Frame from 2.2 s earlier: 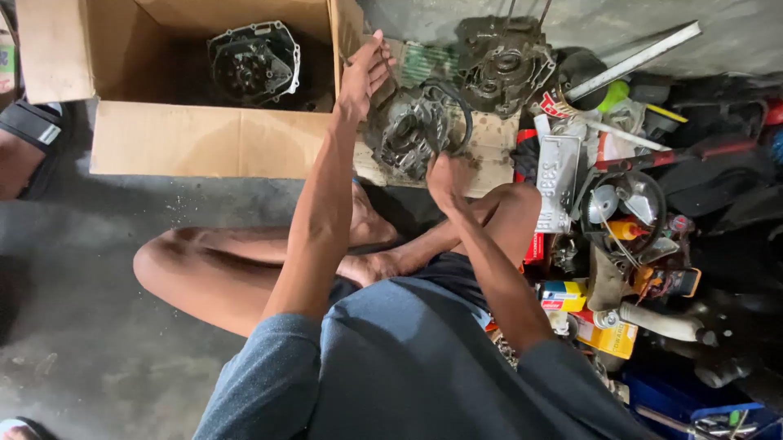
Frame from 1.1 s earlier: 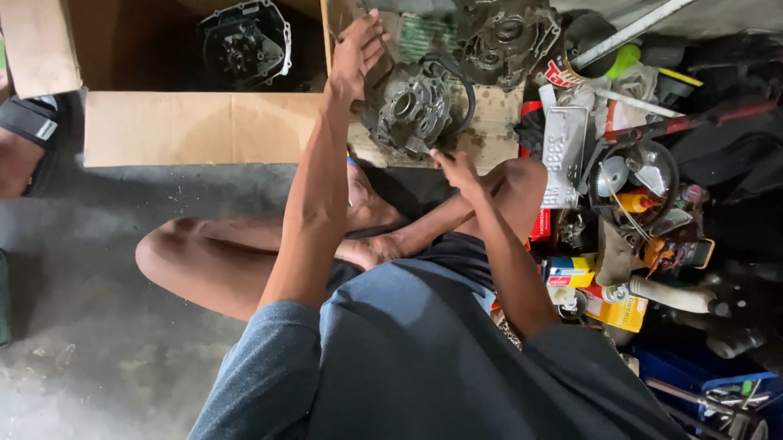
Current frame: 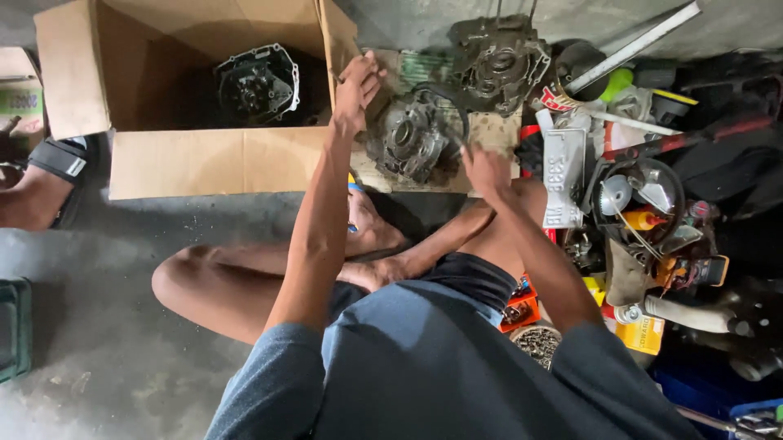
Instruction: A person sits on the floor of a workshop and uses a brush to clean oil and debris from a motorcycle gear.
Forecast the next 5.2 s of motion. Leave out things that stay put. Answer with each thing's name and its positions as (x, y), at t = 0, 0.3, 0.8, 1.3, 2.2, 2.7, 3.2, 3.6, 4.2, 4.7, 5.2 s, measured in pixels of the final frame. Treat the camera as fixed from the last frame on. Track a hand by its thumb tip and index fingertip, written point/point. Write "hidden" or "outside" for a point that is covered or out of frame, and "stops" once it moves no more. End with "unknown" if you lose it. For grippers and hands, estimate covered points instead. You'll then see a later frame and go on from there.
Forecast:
grey crankcase half with long studs: (414, 134) (418, 124) (431, 122) (428, 115) (421, 111) (444, 142) (435, 134) (439, 121) (434, 95) (434, 80) (425, 69)
cleaning paintbrush: (455, 139) (457, 171) (467, 156) (470, 160) (483, 157) (515, 117) (506, 113) (494, 56) (475, 22) (485, 14) (488, 25)
left hand: (367, 58)/(374, 65) (375, 56)/(374, 52) (415, 37)/(409, 46) (416, 13)/(365, 39) (425, 68)/(380, 25) (435, 106)/(441, 69) (453, 97)/(441, 63) (447, 54)/(421, 49) (441, 5)/(383, 6) outside outside
right hand: (465, 149)/(475, 155) (467, 183)/(479, 188) (472, 170)/(478, 179) (476, 172)/(479, 177) (485, 171)/(486, 184) (483, 143)/(501, 137) (470, 132)/(485, 128) (466, 85)/(472, 84) (458, 75)/(462, 64) (461, 63)/(469, 44) (473, 73)/(477, 56)

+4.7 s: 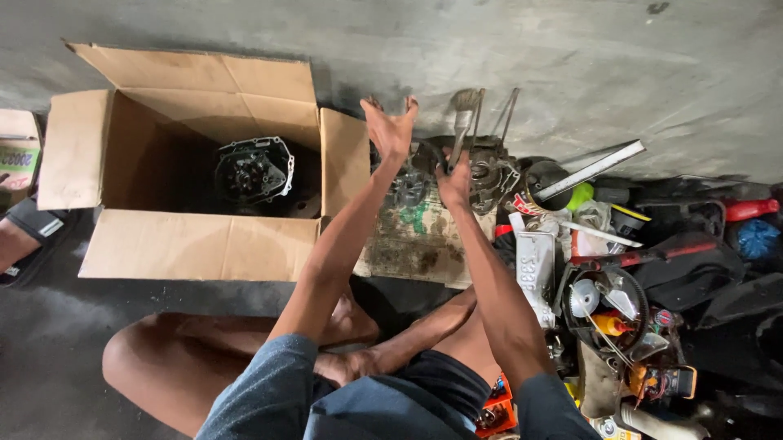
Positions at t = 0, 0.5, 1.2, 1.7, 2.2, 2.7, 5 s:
grey crankcase half with long studs: (414, 177) (407, 164) (396, 164) stops
cleaning paintbrush: (461, 127) (465, 135) (430, 246) (429, 259) (432, 240) stops
left hand: (412, 98)/(381, 107) (420, 104)/(383, 87) (392, 275)/(393, 256) (325, 265)/(327, 271) (322, 272)/(320, 279) (324, 275)/(324, 279) unknown
right hand: (439, 164)/(447, 149) (450, 173)/(454, 159) (427, 272)/(435, 271) (425, 277)/(439, 269) (408, 288)/(425, 296) (408, 291)/(425, 295) unknown

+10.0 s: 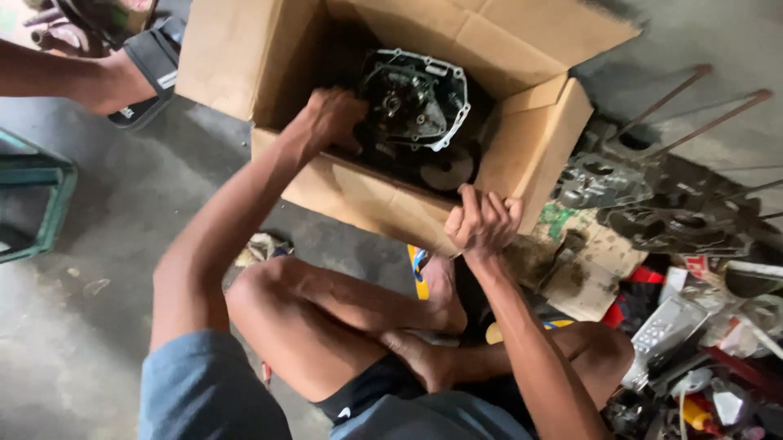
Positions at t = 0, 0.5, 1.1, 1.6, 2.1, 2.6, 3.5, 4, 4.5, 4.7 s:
round silver clutch plate with holes: hidden hidden (384, 150) (384, 150) (384, 148) (381, 148) (390, 131) (399, 110) (386, 128) (371, 122)
left hand: (347, 150)/(347, 121) (331, 130)/(330, 117) (318, 63)/(326, 43) (371, 103)/(370, 90) (379, 152)/(374, 138) (379, 134)/(371, 142) (378, 151)/(377, 127) (372, 112)/(356, 95) (353, 94)/(330, 87) (336, 86)/(314, 83)
right hand: (468, 203)/(464, 190) (465, 213)/(457, 194) (464, 204)/(463, 192) (467, 201)/(466, 189) (470, 206)/(466, 211) (472, 205)/(466, 210) (471, 205)/(468, 213) (479, 194)/(479, 197) (440, 180)/(452, 172) (442, 207)/(460, 190)

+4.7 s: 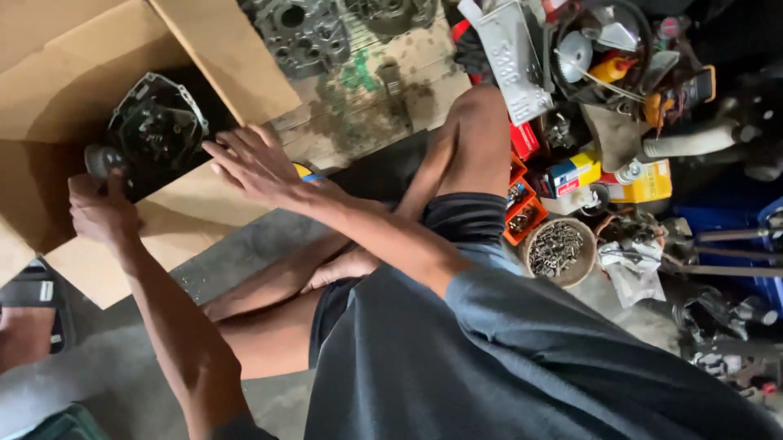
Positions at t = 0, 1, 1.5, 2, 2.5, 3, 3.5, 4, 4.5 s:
round silver clutch plate with holes: (106, 165) (148, 132) (129, 142) (104, 156) (68, 176) (130, 170) (244, 72) (253, 103) (219, 124)
left hand: (115, 171)/(97, 184) (157, 140)/(133, 139) unknown
right hand: (214, 160)/(208, 138) (270, 165)/(254, 130) (258, 142)/(255, 107) (243, 166)/(219, 131) (200, 162)/(195, 137) (201, 122)/(199, 121) (295, 45)/(298, 59) (296, 66)/(311, 76) (268, 99)/(275, 93)

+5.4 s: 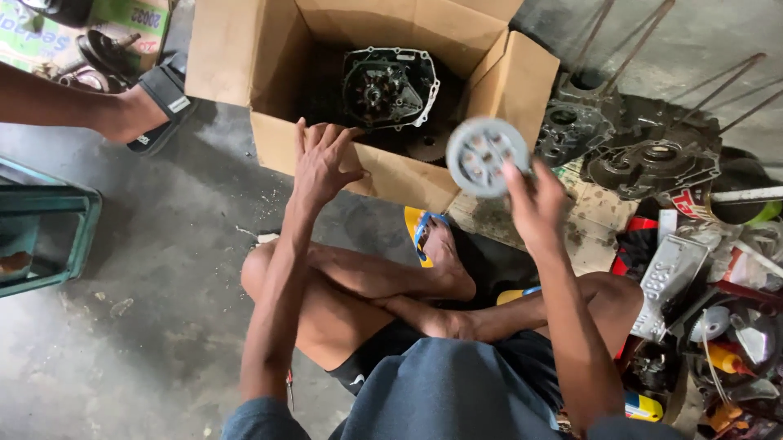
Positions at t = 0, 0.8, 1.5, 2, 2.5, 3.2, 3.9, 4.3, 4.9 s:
round silver clutch plate with holes: (487, 156) hidden hidden hidden hidden hidden (430, 143) stops
dark toothed gear: (428, 144) (428, 144) (427, 152) (435, 150) (436, 149) (454, 148) (447, 128) (455, 110) (557, 250)
right hand: (507, 163)/(506, 157) (430, 122)/(433, 115) (445, 150)/(449, 156) (438, 161)/(448, 155) (438, 164)/(449, 151) (438, 160)/(448, 148) (443, 135)/(454, 128) (454, 119)/(463, 115) (594, 263)/(562, 240)

